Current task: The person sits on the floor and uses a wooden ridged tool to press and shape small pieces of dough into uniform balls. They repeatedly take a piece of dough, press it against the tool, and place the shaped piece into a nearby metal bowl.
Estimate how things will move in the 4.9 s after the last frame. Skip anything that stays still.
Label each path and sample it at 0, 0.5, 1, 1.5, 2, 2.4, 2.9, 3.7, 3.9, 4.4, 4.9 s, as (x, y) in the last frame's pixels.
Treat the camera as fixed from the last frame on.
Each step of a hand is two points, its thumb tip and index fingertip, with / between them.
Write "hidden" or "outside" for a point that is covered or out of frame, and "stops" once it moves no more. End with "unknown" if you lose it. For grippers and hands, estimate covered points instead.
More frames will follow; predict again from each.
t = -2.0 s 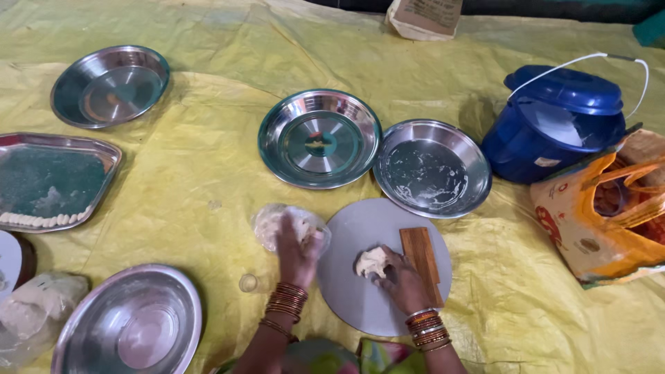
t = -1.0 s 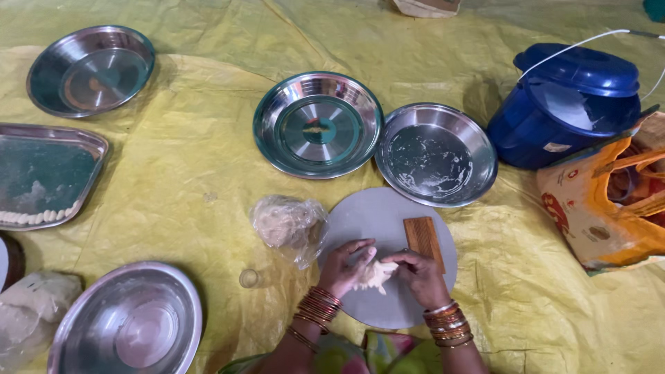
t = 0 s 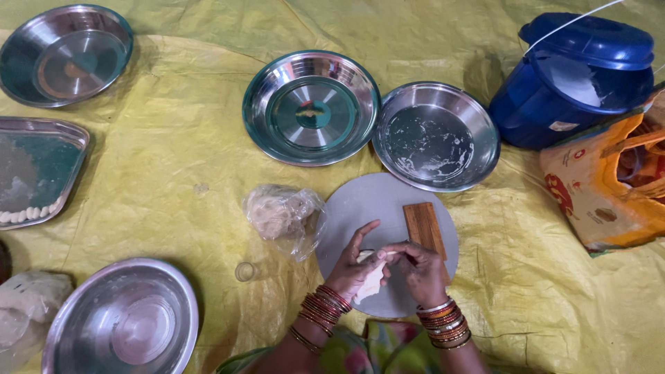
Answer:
ridged wooden board: (425, 234) (425, 234) (405, 232) (386, 253) (406, 242) stops
large dough lump: (369, 276) (363, 271) (356, 250) (354, 245) (351, 239) (351, 239) (351, 239) (356, 248) (356, 246) (357, 249) (359, 242)
small dough piece: hidden (437, 232) (418, 234) (398, 237) (384, 250) (382, 260) (387, 259) (418, 234) (417, 239) (414, 242) (421, 242)
left hand: (385, 254)/(377, 225) (372, 244)/(369, 232) (356, 264)/(349, 226) (366, 252)/(365, 224) (372, 248)/(381, 250) (375, 258)/(377, 260) (374, 261)/(376, 261) (350, 245)/(348, 241) (345, 248)/(350, 238) (360, 269)/(358, 228) (371, 254)/(355, 234)
right hand: (395, 258)/(386, 250) (438, 233)/(439, 222) (405, 246)/(420, 229) (397, 248)/(396, 227) (388, 253)/(381, 243) (388, 263)/(378, 248) (385, 267)/(383, 255) (423, 235)/(413, 231) (420, 238)/(414, 231) (413, 239)/(407, 232) (421, 234)/(417, 234)

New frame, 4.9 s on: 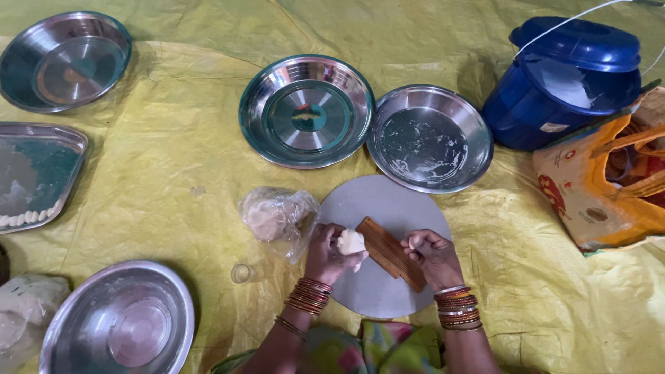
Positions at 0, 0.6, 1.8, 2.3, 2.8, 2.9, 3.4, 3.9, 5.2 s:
ridged wooden board: (388, 250) (388, 250) (388, 250) (388, 250) (388, 250) (388, 250) (384, 255) (375, 286) (371, 250)
large dough lump: (351, 244) (342, 248) (337, 264) (337, 263) (338, 263) (341, 263) (348, 263) (336, 264) (324, 262)
left hand: (363, 255)/(347, 236) (348, 236)/(346, 226) (348, 235)/(334, 246) (347, 235)/(334, 248) (345, 241)/(341, 243) (348, 245)/(336, 224) (358, 258)/(348, 228) (343, 244)/(351, 216) (336, 253)/(330, 252)
right hand: (413, 235)/(408, 235) (409, 241)/(407, 233) (411, 237)/(403, 227) (420, 230)/(409, 228) (437, 230)/(420, 229) (422, 235)/(419, 227) (402, 281)/(414, 269) (384, 281)/(385, 263) (407, 242)/(414, 248)

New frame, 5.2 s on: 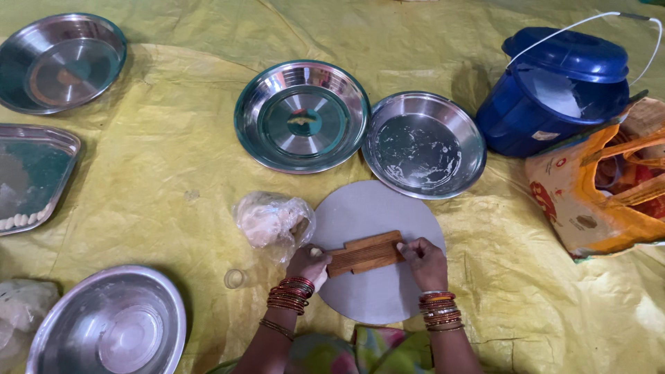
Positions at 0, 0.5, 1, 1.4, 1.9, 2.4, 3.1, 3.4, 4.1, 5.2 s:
ridged wooden board: (365, 253) (365, 250) (365, 249) (365, 251) (357, 251) (350, 256) (349, 254) (354, 251) (380, 253) (381, 250)
large dough lump: (318, 265) (321, 262) (326, 260) (323, 260) (322, 259) (322, 259) (319, 255) (319, 256) (323, 254) (336, 265)
small dough piece: (400, 246) (399, 242) (353, 253) (342, 255) (346, 254) (354, 252) (358, 248) (348, 252) (351, 257) hidden
left hand: (330, 257)/(324, 255) (333, 251)/(329, 250) (341, 252)/(335, 252) (335, 254)/(329, 255) (336, 255)/(329, 256) (334, 253)/(329, 255) (332, 250)/(327, 253) (333, 251)/(326, 253) (331, 256)/(327, 252) (336, 277)/(332, 252)
right hand: (400, 246)/(407, 252) (400, 241)/(400, 240) (355, 256)/(357, 248) (344, 258)/(346, 250) (348, 252)/(352, 249) (356, 253)/(363, 247) (359, 249)/(358, 242) (348, 252)/(351, 241) (357, 257)/(352, 249) (340, 275)/(346, 246)

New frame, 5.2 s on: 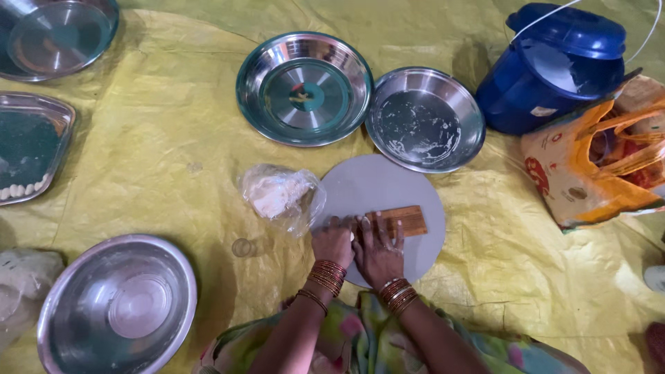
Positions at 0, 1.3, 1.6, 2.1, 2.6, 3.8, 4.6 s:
ridged wooden board: (395, 222) (389, 226) (397, 225) (384, 224) (380, 223) (381, 224) (390, 225)
small dough piece: hidden (381, 227) (390, 222) (399, 217) hidden (414, 209) (391, 219)
right hand: (355, 246)/(362, 219) (383, 243)/(388, 217) (372, 243)/(375, 216) (398, 235)/(405, 212) (392, 230)/(398, 209) (416, 208)/(413, 203) (349, 236)/(351, 230)

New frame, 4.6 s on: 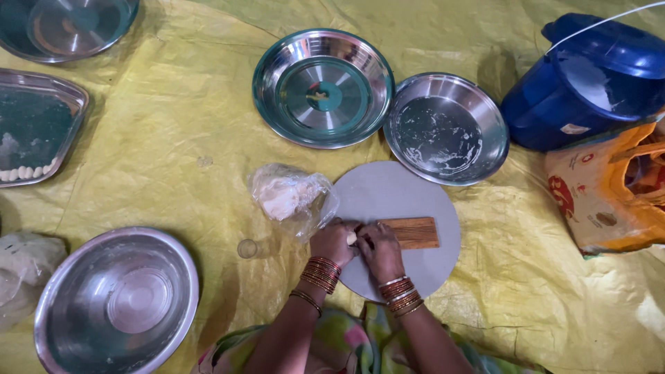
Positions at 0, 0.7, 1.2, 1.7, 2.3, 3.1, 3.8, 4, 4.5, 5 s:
large dough lump: (351, 238) (353, 237) (357, 239) stops
small dough piece: (406, 227) (384, 235) (381, 235) (377, 238) (397, 235) (410, 235) (422, 235) (418, 240) hidden hidden
right hand: (361, 242)/(363, 236) (391, 234)/(398, 229) (380, 235)/(384, 229) (376, 237)/(385, 233) (403, 235)/(415, 231) (392, 259)/(393, 230) (424, 257)/(425, 234) (433, 255)/(421, 241) (423, 235)/(424, 230) (388, 248)/(384, 237)

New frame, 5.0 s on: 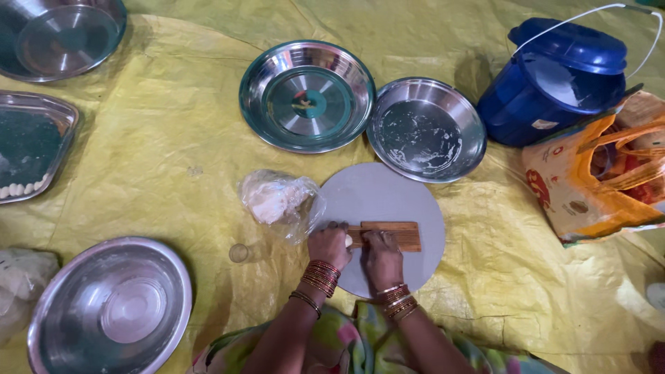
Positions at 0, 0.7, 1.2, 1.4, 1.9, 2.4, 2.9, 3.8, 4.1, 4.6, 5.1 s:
ridged wooden board: (387, 236) (379, 236) (388, 235) (379, 235) (373, 237) (378, 233) stops
small dough piece: hidden hidden hidden (379, 234) (386, 232) hidden hidden (403, 231) (412, 230) (426, 226) (397, 236)
right hand: (374, 246)/(370, 236) (404, 239)/(401, 231) (362, 240)/(357, 232) (386, 237)/(383, 227) (394, 232)/(392, 226) (382, 243)/(376, 228) (387, 236)/(382, 229) (400, 229)/(413, 223) (417, 224)/(415, 222) (425, 227)/(424, 221) (403, 237)/(400, 230)

